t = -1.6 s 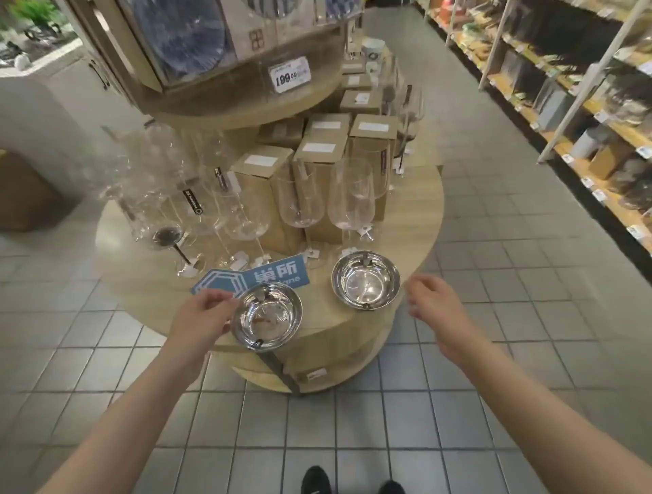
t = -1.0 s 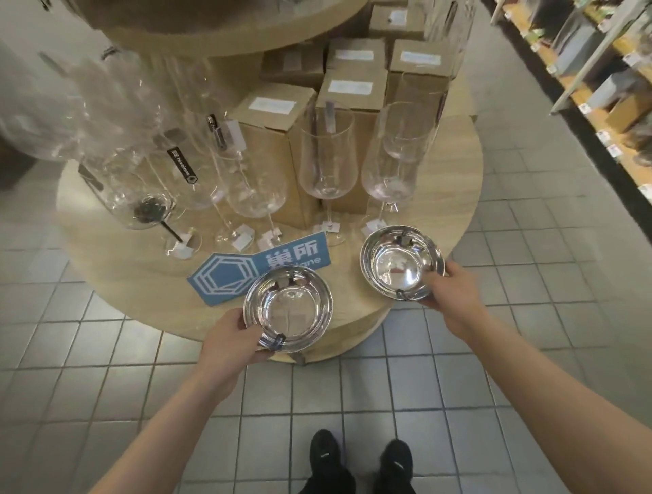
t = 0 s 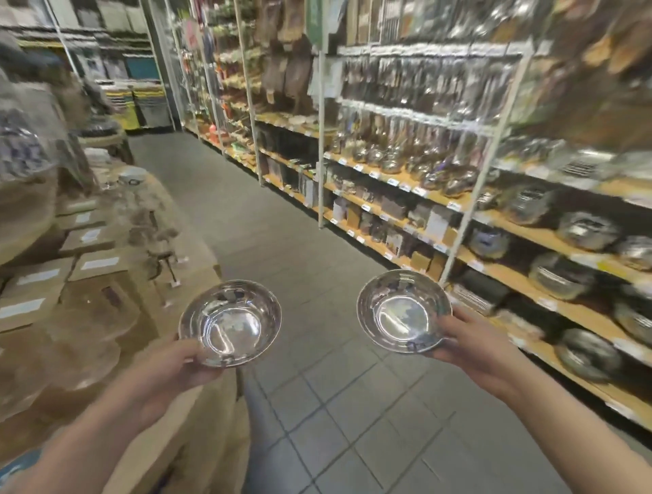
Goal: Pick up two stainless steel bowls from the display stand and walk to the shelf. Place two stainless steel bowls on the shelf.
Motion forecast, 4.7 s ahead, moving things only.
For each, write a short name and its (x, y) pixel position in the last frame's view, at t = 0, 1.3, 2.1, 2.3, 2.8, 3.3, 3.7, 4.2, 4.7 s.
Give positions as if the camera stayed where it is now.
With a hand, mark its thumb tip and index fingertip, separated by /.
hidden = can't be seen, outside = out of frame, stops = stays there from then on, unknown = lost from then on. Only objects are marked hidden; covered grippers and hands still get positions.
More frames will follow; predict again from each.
wide-rimmed steel bowl: (230, 323) (314, 196) (339, 147) (344, 146) (354, 147) (381, 164) (391, 178) (393, 179) hidden
wide-rimmed steel bowl: (404, 311) (398, 204) (396, 154) (393, 151) (395, 154) (405, 155) (406, 162) (404, 169) (397, 170)
left hand: (210, 358)/(221, 350) (304, 202)/(307, 199) (333, 151)/(334, 149) (337, 149)/(338, 148) (346, 147)/(349, 144) (373, 161)/(375, 161) (386, 173)/(387, 175) (389, 175)/(391, 177) (380, 171)/(383, 171)
right hand: (424, 326)/(418, 312) (406, 214)/(406, 210) (400, 159)/(401, 158) (396, 156)/(398, 155) (394, 158)/(397, 159) (406, 159)/(407, 158) (407, 164)/(408, 163) (405, 170)/(406, 169) (402, 170)/(404, 171)

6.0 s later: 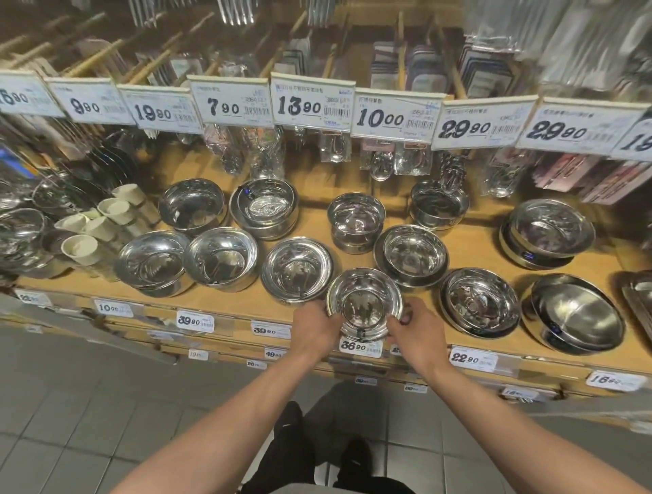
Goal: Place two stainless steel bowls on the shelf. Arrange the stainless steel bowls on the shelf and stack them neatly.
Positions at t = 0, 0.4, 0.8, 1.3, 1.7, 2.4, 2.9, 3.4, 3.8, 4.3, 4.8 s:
wide-rimmed steel bowl: (297, 270) (297, 270) (297, 270) (297, 270) (297, 270) (296, 269) (375, 269) (428, 265) (455, 249) (418, 251) (352, 275)
wide-rimmed steel bowl: (551, 228) (551, 228) (551, 228) (551, 228) (551, 228) (551, 228) (551, 228) (551, 228) (551, 228) (557, 228) (493, 256)
left hand: (336, 319)/(336, 325) (330, 312)/(329, 321) (265, 302)/(262, 300) (270, 285)/(266, 284) (278, 286)/(258, 280) (289, 279)/(270, 280) (359, 289)/(350, 259) (409, 280)/(402, 258) (439, 265)/(442, 246) (415, 275)/(403, 251) (336, 296)/(329, 272)
right hand: (392, 318)/(395, 308) (394, 312)/(406, 306) (472, 307)/(464, 306) (510, 320)/(502, 313) (518, 326)/(508, 323) (522, 341)/(511, 329) (543, 333)/(534, 325) (625, 326)/(608, 327) (579, 234)/(591, 240) (568, 242)/(575, 239) (521, 273)/(522, 261)

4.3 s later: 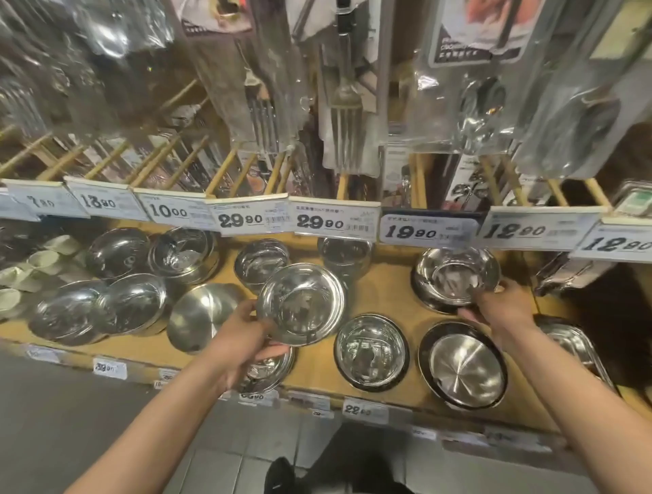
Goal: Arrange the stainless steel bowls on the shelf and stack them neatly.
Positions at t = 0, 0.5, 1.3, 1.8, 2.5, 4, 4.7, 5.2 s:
wide-rimmed steel bowl: (302, 304) (242, 327) (245, 353) hidden hidden hidden hidden hidden
wide-rimmed steel bowl: (457, 273) (368, 311) (282, 338) (253, 346) (252, 349) stops
left hand: (282, 333)/(277, 307) (214, 352)/(217, 325) (235, 363)/(231, 340) (208, 331)/(214, 334) (217, 360)/(217, 343) (218, 354)/(223, 347) (174, 311)/(179, 305) (86, 325)/(90, 326)
right hand: (462, 290)/(476, 284) (391, 330)/(393, 316) (305, 351)/(306, 338) (279, 337)/(278, 325) (283, 352)/(294, 333) (276, 361)/(288, 351) (306, 327)/(314, 322) (238, 299)/(246, 285)

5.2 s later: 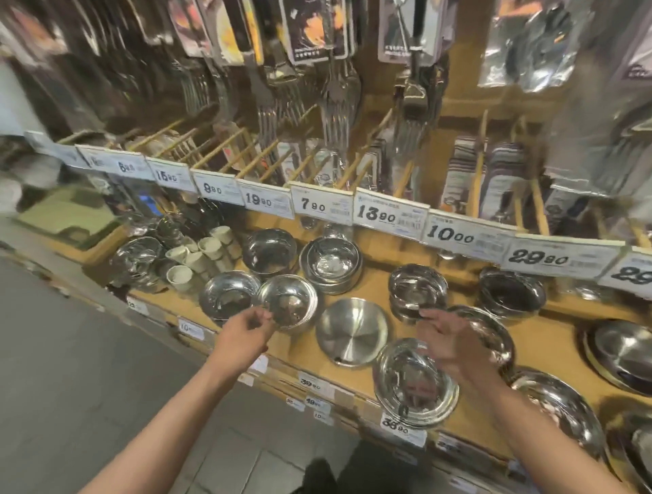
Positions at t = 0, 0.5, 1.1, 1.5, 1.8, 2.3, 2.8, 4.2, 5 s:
wide-rimmed steel bowl: (230, 295) (230, 295) (229, 294) (220, 284) (294, 306) (345, 329) (375, 343) (418, 368) (421, 367)
wide-rimmed steel bowl: (286, 301) (286, 301) (289, 303) (327, 311) (419, 353) (418, 375) (420, 382) hidden hidden
left hand: (273, 318)/(274, 319) (197, 297)/(201, 303) (209, 294)/(207, 294) (204, 288)/(197, 286) (266, 317)/(262, 306) (312, 342)/(309, 325) (340, 356)/(336, 343) (375, 363)/(381, 356) (364, 350)/(359, 349)
right hand: (417, 326)/(418, 312) (308, 306)/(321, 311) (315, 307)/(318, 301) (358, 315)/(356, 316) (462, 366)/(459, 370) (454, 398)/(456, 396) (460, 385)/(459, 378) (454, 391)/(452, 391) (464, 379)/(469, 362)

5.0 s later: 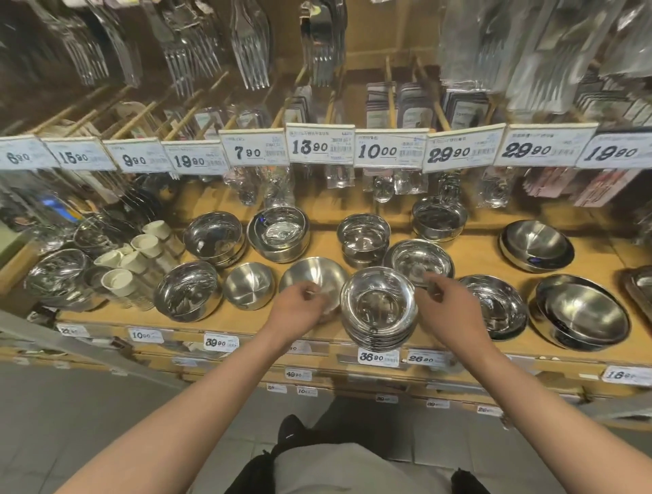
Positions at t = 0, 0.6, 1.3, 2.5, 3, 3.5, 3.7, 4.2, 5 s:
large deep steel bowl: (215, 237) (215, 237) (215, 237) (209, 238) (188, 227) (183, 249) (168, 276) (173, 284) (175, 284)
left hand: (328, 291)/(323, 293) (156, 314)/(157, 319) (176, 306)/(179, 304) (169, 304)/(167, 296) (141, 256)/(150, 257) (165, 257)/(174, 251) (154, 272)/(161, 272) (154, 284)/(161, 280) (185, 253)/(191, 243)
right hand: (417, 288)/(418, 275) (282, 280)/(277, 275) (272, 292)/(267, 288) (229, 243)/(234, 251) (221, 241)/(220, 238) (217, 252)/(224, 253) (200, 280)/(199, 281) (210, 288)/(201, 289) (285, 224)/(305, 231)

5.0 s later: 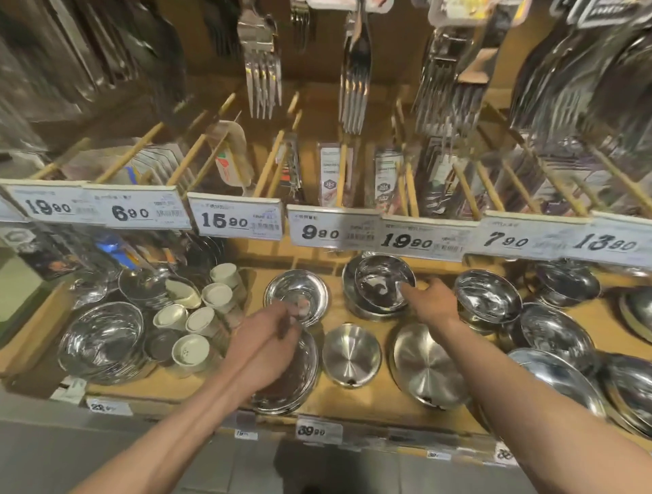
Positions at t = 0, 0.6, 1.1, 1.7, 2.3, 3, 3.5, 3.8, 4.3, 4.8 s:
small deep steel bowl: (383, 281) (388, 287) (401, 311) (446, 353) (574, 346) (536, 354) (534, 376) (574, 396) outside outside
shallow brushed steel dish: (375, 290) (375, 290) (383, 327) (407, 361) (443, 357) (434, 354) stops
left hand: (295, 326)/(304, 313) (316, 310)/(331, 303) (358, 311)/(356, 310) (369, 341)/(371, 334) (427, 366)/(415, 366) (394, 377)/(394, 389) (352, 382)/(357, 393) (372, 402)/(375, 418) (609, 404)/(615, 411) outside
right hand: (397, 282)/(414, 289) (411, 298)/(411, 303) (422, 330)/(425, 338) (467, 334)/(467, 349) (589, 366)/(577, 360) (553, 374)/(541, 347) (547, 402)/(536, 381) (585, 430)/(578, 410) outside outside

